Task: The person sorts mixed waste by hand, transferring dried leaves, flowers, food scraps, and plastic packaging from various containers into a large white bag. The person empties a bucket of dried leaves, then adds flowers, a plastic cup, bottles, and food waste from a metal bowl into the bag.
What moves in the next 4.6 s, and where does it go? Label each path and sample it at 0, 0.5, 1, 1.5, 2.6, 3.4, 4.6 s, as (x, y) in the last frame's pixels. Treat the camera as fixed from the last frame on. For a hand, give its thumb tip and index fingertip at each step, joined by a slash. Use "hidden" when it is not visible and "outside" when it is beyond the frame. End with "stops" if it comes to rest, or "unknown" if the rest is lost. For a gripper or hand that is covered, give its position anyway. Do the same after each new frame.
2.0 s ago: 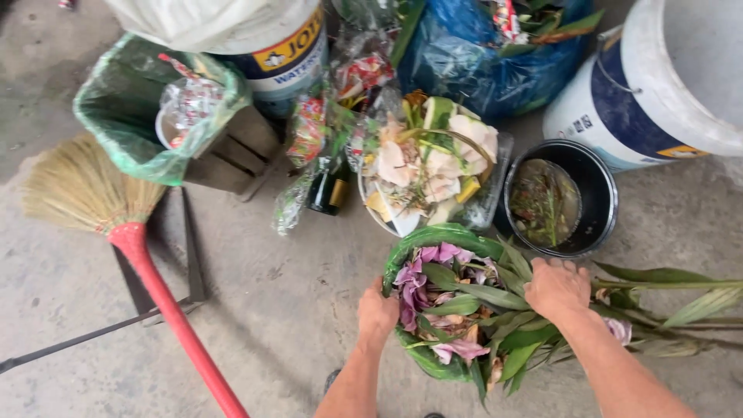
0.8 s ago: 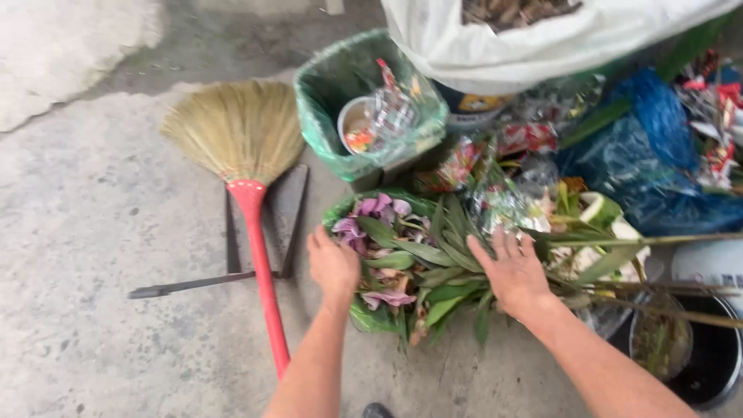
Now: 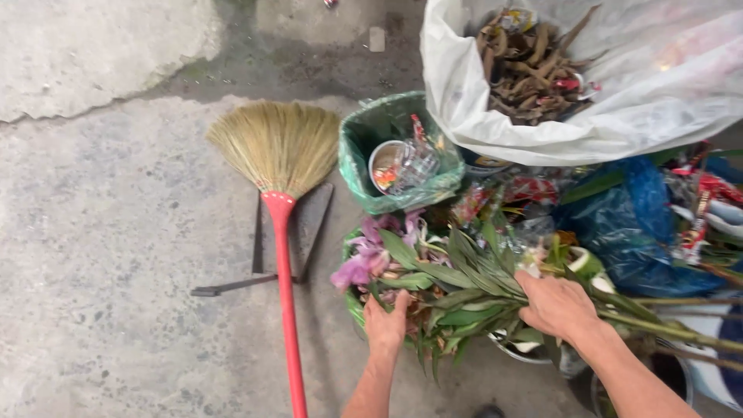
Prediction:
bunch of wilted lily stems: (499, 293) (572, 271) (737, 172) outside (626, 84) (580, 66) (595, 93)
large white bag: (580, 81) (580, 81) (580, 81) (580, 81) (552, 86) (550, 88) (554, 91)
left hand: (404, 293)/(369, 296) (444, 269)/(398, 305) (540, 169)/(449, 218) (623, 19)/(514, 70) (481, 98)/(461, 82) (469, 115)/(474, 106) (445, 80)/(424, 69)
right hand: (532, 309)/(531, 299) (631, 276)/(627, 265) outside outside (671, 55)/(667, 63) (624, 40)/(632, 47) (629, 87)/(601, 63)

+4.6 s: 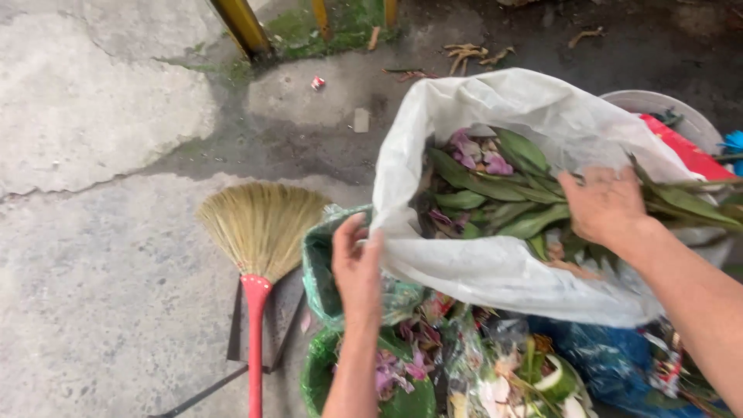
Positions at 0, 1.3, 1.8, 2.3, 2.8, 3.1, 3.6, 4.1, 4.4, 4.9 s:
bunch of wilted lily stems: (563, 203) (560, 185) stops
large white bag: (522, 197) (503, 191) stops
handful of pink lily petals: (389, 372) (371, 361) (367, 360) (360, 373) (465, 265) (478, 185) (447, 202) stops
wilted pink lily blossom: (427, 331) (427, 331) (427, 331) (427, 331) (427, 331) (427, 331) (427, 331) (427, 331) (404, 325) (419, 326)
left hand: (382, 234)/(367, 215) (357, 354)/(352, 342) (364, 351)/(360, 342) (362, 378)/(356, 366) (473, 284)/(450, 256) (504, 195)/(471, 172) (364, 393)/(372, 380) (375, 400)/(374, 395) (381, 356)/(386, 355) (401, 356)/(400, 334)
right hand: (590, 212)/(564, 181) (400, 375)/(389, 370) (361, 369)/(364, 343) (356, 374)/(343, 383) (461, 283)/(426, 277) (489, 220)/(489, 166) (406, 394)/(395, 384) (371, 372)/(362, 367) (427, 336)/(389, 310) (427, 326)/(421, 331)

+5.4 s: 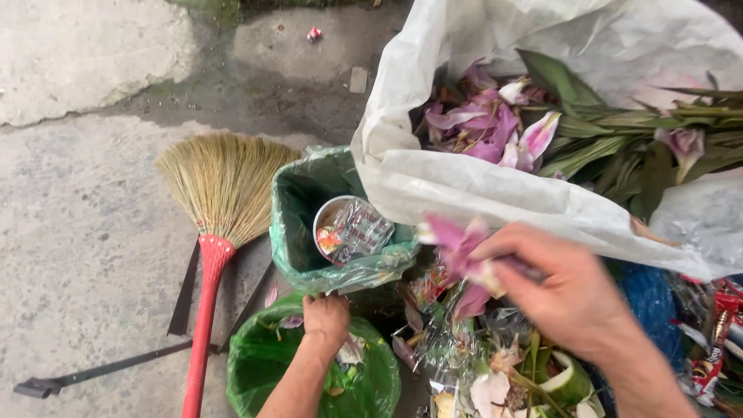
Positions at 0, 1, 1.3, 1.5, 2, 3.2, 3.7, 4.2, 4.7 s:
round bin with bright green liner: (313, 366) (284, 361) (283, 373) (283, 376) (270, 380) (312, 375) stops
wilted pink lily blossom: (467, 261) (534, 142) stops
clear cellophane wrap with green print: (447, 319) (447, 319) (447, 319) (447, 319) (447, 319) (453, 311) (380, 312) (338, 231) (347, 226)
left hand: (349, 342)/(341, 315) (243, 293)/(237, 289) (249, 302)/(251, 315) (242, 305)/(247, 306) (227, 311)/(227, 307) (442, 293)/(440, 280) (393, 238)/(391, 210) (337, 194)/(338, 181) (324, 206)/(328, 210)
right hand: (498, 278)/(471, 263) (395, 349)/(379, 334) (370, 369)/(376, 335) (371, 356)/(369, 348) (357, 354)/(357, 353) (456, 279)/(458, 271) (428, 235)/(430, 212) (370, 242)/(365, 229) (407, 224)/(383, 220)

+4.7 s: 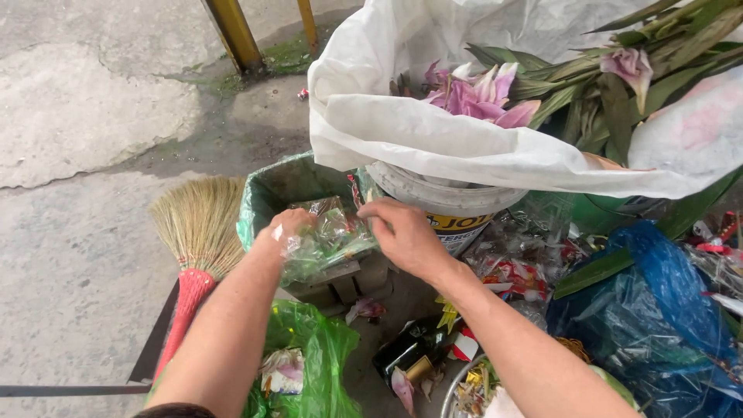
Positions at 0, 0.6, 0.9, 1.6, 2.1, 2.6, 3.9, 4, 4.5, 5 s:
clear cellophane wrap with green print: (325, 242) (287, 257) stops
clear plastic wrapper with red print: (511, 276) (507, 280) (498, 278) (524, 297) (374, 246) (311, 209) stops
dark green glass bottle: (412, 351) (412, 351) (412, 351) (412, 351) (412, 351) (412, 351) (387, 354) (386, 354) (395, 365) (423, 336)
yellow ribbon bow: (449, 311) (449, 311) (449, 311) (449, 311) (449, 311) (449, 311) (461, 323) (456, 316) (464, 314) (456, 318)
left hand: (307, 235)/(311, 241) (303, 211)/(315, 212) (281, 138)/(293, 132) (506, 324)/(486, 260) (317, 233)/(318, 190) (315, 198)/(305, 171) (447, 323)/(440, 306) (445, 345)/(435, 312) (451, 345)/(426, 315) (434, 325)/(414, 302)
right hand: (381, 220)/(356, 218) (499, 268)/(503, 232) (504, 306)/(502, 250) (522, 286)/(509, 273) (386, 219)/(387, 224) (325, 190)/(328, 188) (460, 302)/(453, 288) (467, 331)/(450, 292) (483, 316)/(477, 316) (471, 316)/(471, 312)

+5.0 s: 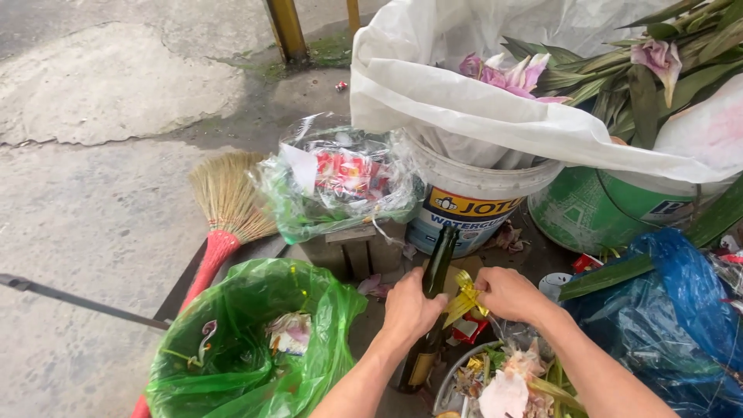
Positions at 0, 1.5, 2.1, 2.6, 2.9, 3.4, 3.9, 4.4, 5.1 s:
clear cellophane wrap with green print: (302, 203) (302, 203) (302, 203) (267, 199) (297, 202) (301, 195) (274, 198) (312, 205) (279, 207)
clear plastic wrapper with red print: (345, 173) (345, 173) (345, 173) (345, 173) (345, 173) (330, 165) (344, 165) (354, 169) (324, 175)
dark green glass bottle: (430, 308) (221, 323) (231, 316) stops
yellow ribbon bow: (464, 298) (292, 342) stops
red Go Choco snack box: (469, 327) (465, 327) (405, 240) (341, 144) (334, 167) (313, 167) (298, 154) (303, 167) (275, 168)
pale green bin liner bag: (342, 192) (342, 192) (342, 192) (342, 192) (314, 195) (311, 188) (289, 191) (330, 187) (304, 188)
left hand: (441, 299)/(424, 278) (222, 296)/(143, 288) (331, 236)/(339, 214) (229, 194)/(217, 189) (272, 196)/(292, 219) (285, 161)/(287, 175) (285, 111)/(266, 105) (270, 144)/(275, 127) (242, 151)/(257, 121)
right hand: (479, 297)/(480, 295) (479, 309)/(456, 301) (418, 233)/(407, 230) (345, 132)/(349, 140) (347, 157)/(353, 162) (323, 161)/(330, 167) (297, 184)/(306, 169) (414, 186)/(427, 186) (394, 150)/(389, 152)

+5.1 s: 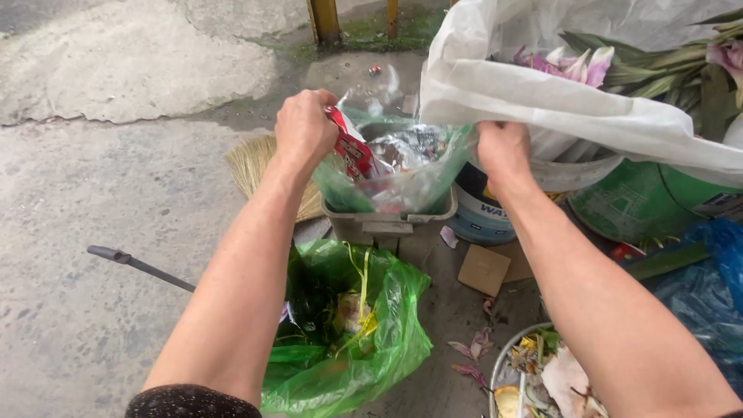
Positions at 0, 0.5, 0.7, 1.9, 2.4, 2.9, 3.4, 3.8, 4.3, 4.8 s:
red Go Choco snack box: (351, 149) (341, 135) stops
pale green bin liner bag: (392, 168) (369, 159) stops
metal bowl of food scraps: (546, 377) (546, 377) (546, 377) (505, 328) (502, 319) stops
clump of pomelo peels and vegetable scraps: (673, 385) (673, 385) (673, 385) (673, 385) (563, 287) (562, 287) (564, 256) (599, 226) hidden hidden
left hand: (320, 131)/(333, 102) (347, 74)/(349, 22) (520, 213)/(526, 216) (422, 272)/(423, 275) (496, 240)/(463, 242) (542, 317)/(506, 254) (531, 303)/(500, 254) (552, 307)/(521, 250) outside/(605, 123) outside
right hand: (474, 134)/(468, 136) (502, 168)/(505, 170) (594, 265)/(601, 286) (548, 253)/(539, 245) (546, 322)/(571, 259) (520, 318)/(538, 244) (531, 296)/(527, 241) (560, 297)/(535, 245) outside/(639, 81) outside

